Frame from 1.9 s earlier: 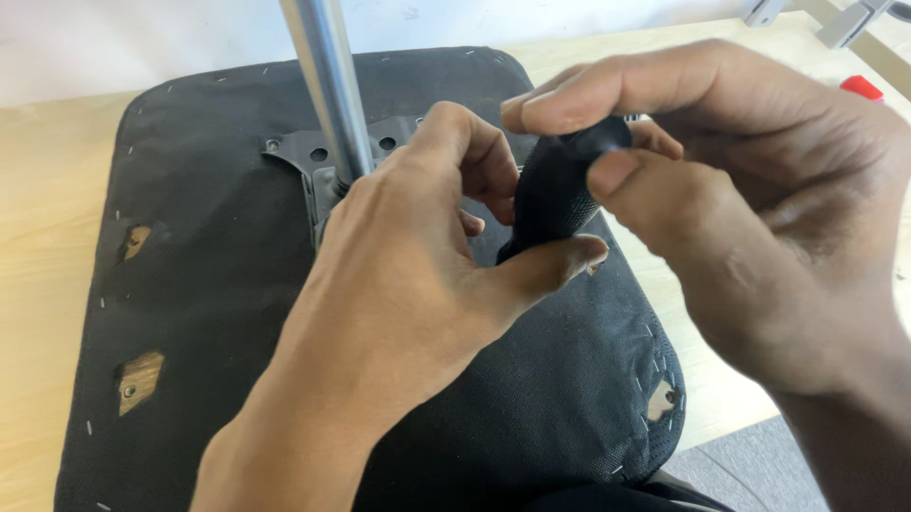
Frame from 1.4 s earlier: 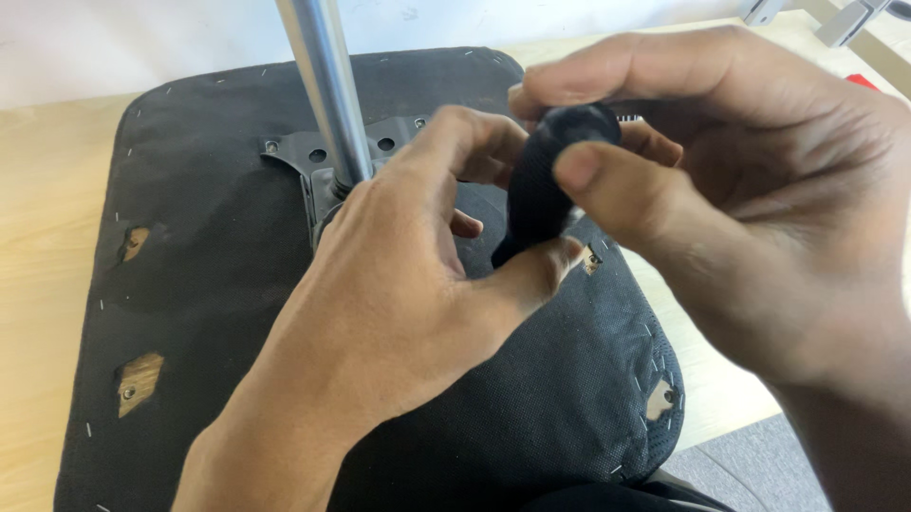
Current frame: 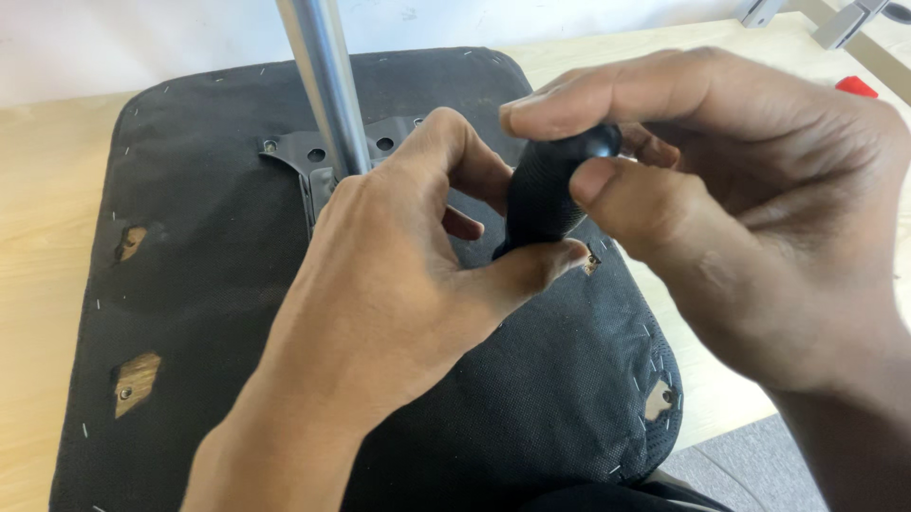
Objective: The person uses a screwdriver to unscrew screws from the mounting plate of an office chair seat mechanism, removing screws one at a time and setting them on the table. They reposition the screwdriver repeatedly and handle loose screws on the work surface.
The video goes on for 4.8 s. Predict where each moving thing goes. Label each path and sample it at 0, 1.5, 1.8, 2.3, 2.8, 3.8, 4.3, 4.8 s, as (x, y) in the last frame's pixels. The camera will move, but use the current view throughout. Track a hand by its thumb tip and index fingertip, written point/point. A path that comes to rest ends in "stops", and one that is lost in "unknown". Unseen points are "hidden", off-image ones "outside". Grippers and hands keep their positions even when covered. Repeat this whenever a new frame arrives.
black-handled screwdriver: (547, 196) (559, 173) (547, 178) (548, 184) (538, 198) (544, 197) (531, 195) (561, 181)
left hand: (581, 256)/(506, 200) (542, 234)/(548, 125) (574, 232)/(549, 139) (610, 247)/(537, 157) (606, 246)/(519, 184) (589, 244)/(545, 162) (587, 237)/(541, 161) (591, 248)/(542, 161)
right hand: (583, 173)/(562, 131) (587, 135)/(588, 77) (572, 158)/(562, 102) (594, 153)/(593, 51) (572, 172)/(563, 116) (566, 165)/(558, 119) (561, 179)/(563, 111) (602, 160)/(583, 107)

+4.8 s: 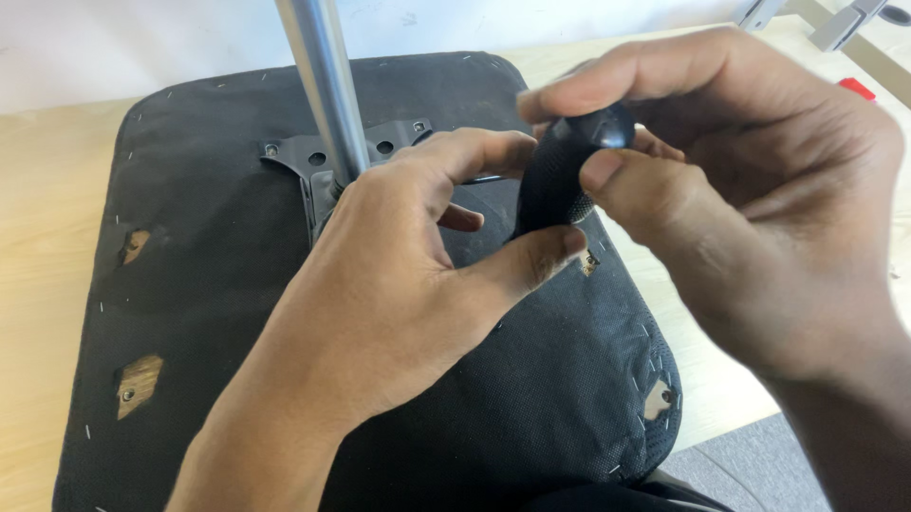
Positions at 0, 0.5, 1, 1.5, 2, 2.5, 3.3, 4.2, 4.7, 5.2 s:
black-handled screwdriver: (555, 182) (532, 195) (528, 204) (543, 194) (552, 182) (545, 179) (567, 178) (547, 182) (552, 186) (541, 191)
left hand: (586, 248)/(538, 163) (589, 256)/(524, 174) (580, 247)/(530, 174) (572, 240)/(536, 164) (566, 251)/(557, 184) (588, 247)/(547, 162) (580, 239)/(550, 152) (576, 247)/(554, 179) (604, 246)/(543, 179) (601, 243)/(522, 192)
right hand: (595, 161)/(576, 110) (572, 173)/(565, 98) (548, 180)/(550, 135) (580, 158)/(572, 125) (606, 158)/(578, 111) (592, 151)/(577, 88) (627, 121)/(590, 100) (611, 141)/(587, 76) (590, 157)/(586, 109) (580, 168)/(577, 118)

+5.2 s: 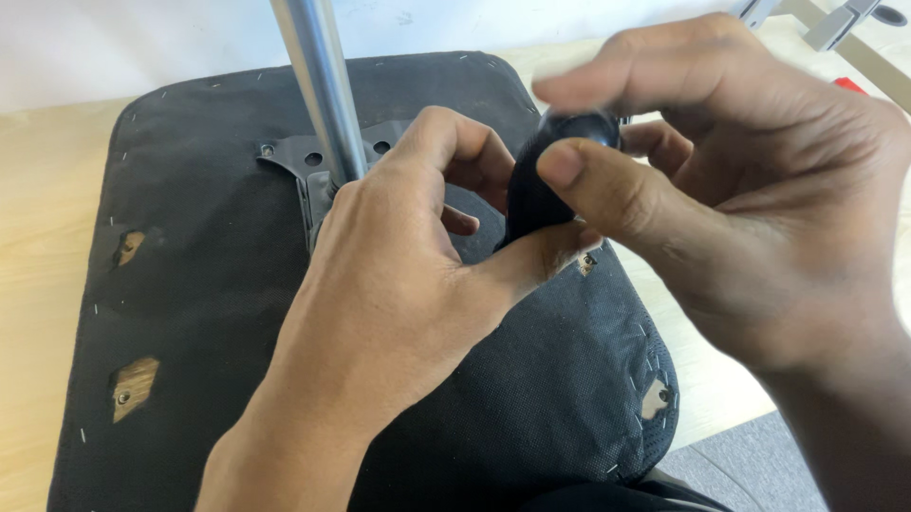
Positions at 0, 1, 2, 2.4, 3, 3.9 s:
left hand: (596, 245)/(517, 194) (593, 241)/(535, 170) (602, 252)/(534, 170) (587, 247)/(532, 184) (548, 258)/(533, 174) (558, 254)/(537, 161)
right hand: (574, 171)/(571, 121) (562, 168)/(546, 134) (578, 161)/(575, 110) (563, 168)/(559, 135) (556, 188)/(554, 135) (563, 179)/(552, 119)

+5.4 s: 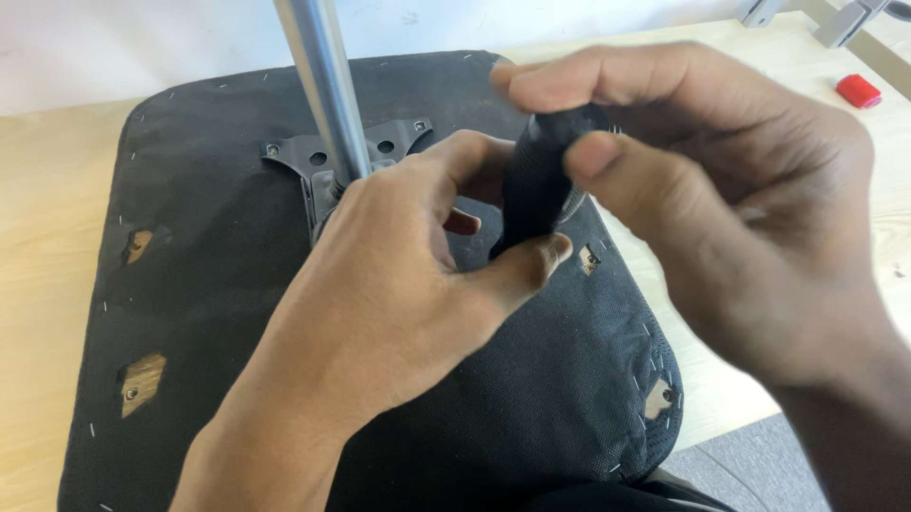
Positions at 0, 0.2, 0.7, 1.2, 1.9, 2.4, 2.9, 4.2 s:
black-handled screwdriver: (538, 185) (528, 209) (548, 182) (548, 174) (552, 182) (538, 178) (529, 188) (494, 177)
left hand: (570, 253)/(530, 187) (597, 263)/(520, 192) (563, 251)/(537, 184) (588, 235)/(524, 166) (583, 242)/(537, 172) (600, 248)/(518, 157) (590, 247)/(492, 162) (527, 191)/(505, 140)
right hand: (588, 156)/(557, 103) (553, 178)/(542, 132) (610, 145)/(581, 111) (597, 152)/(587, 105) (627, 126)/(580, 100) (582, 156)/(577, 70) (566, 172)/(578, 86) (749, 190)/(717, 160)

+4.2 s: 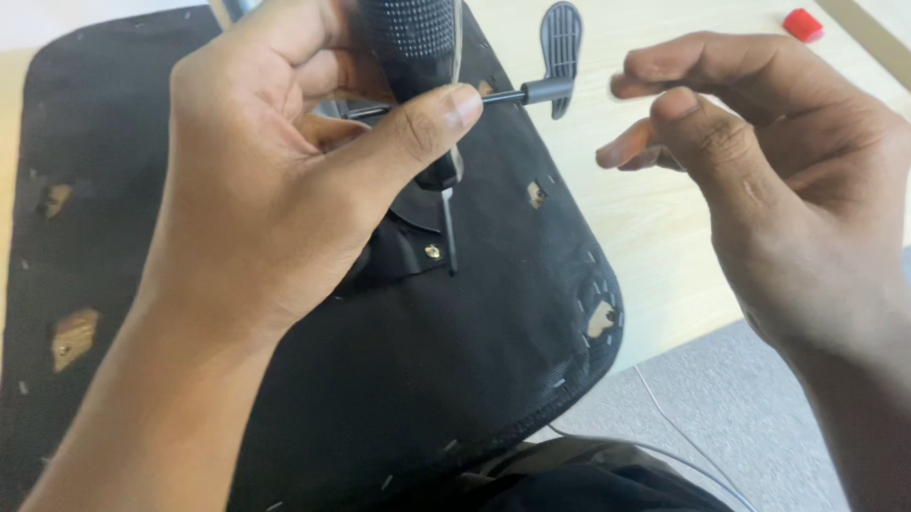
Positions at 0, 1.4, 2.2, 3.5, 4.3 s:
black-handled screwdriver: (424, 88) (535, 274) (481, 242) (433, 234) (412, 199)
left hand: (456, 101)/(434, 51) (424, 260)/(424, 231) (409, 251)/(385, 179) (354, 265)/(345, 267) (364, 231)/(340, 188)
right hand: (671, 101)/(647, 78) (575, 330)/(602, 318) (471, 271)/(506, 282) (395, 254)/(410, 268) (358, 208)/(367, 231)

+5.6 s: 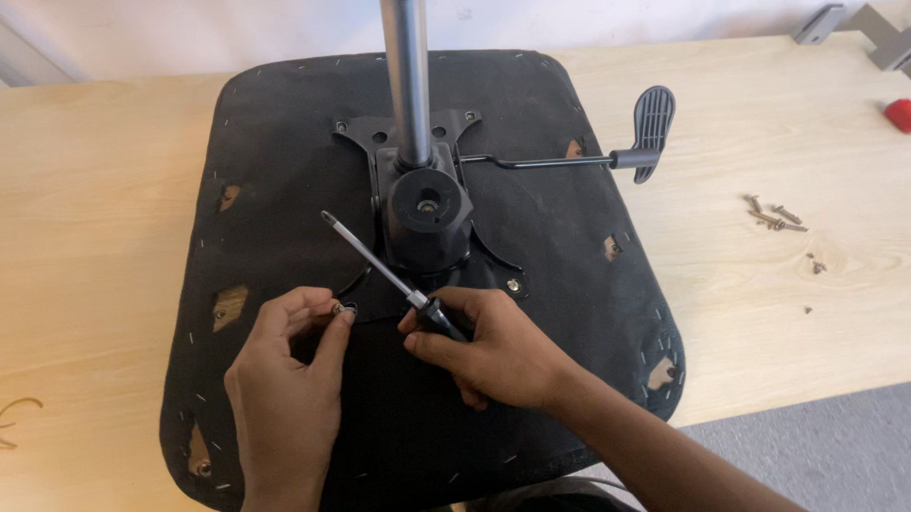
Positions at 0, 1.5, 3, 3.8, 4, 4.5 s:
black-handled screwdriver: (430, 311) (450, 289) (331, 219) (324, 219) (317, 218) (313, 209)
right hand: (414, 344)/(412, 337) (489, 359)/(470, 310) (333, 213)/(371, 97) (316, 205)/(354, 95) (314, 213)/(346, 100) (304, 188)/(302, 87)

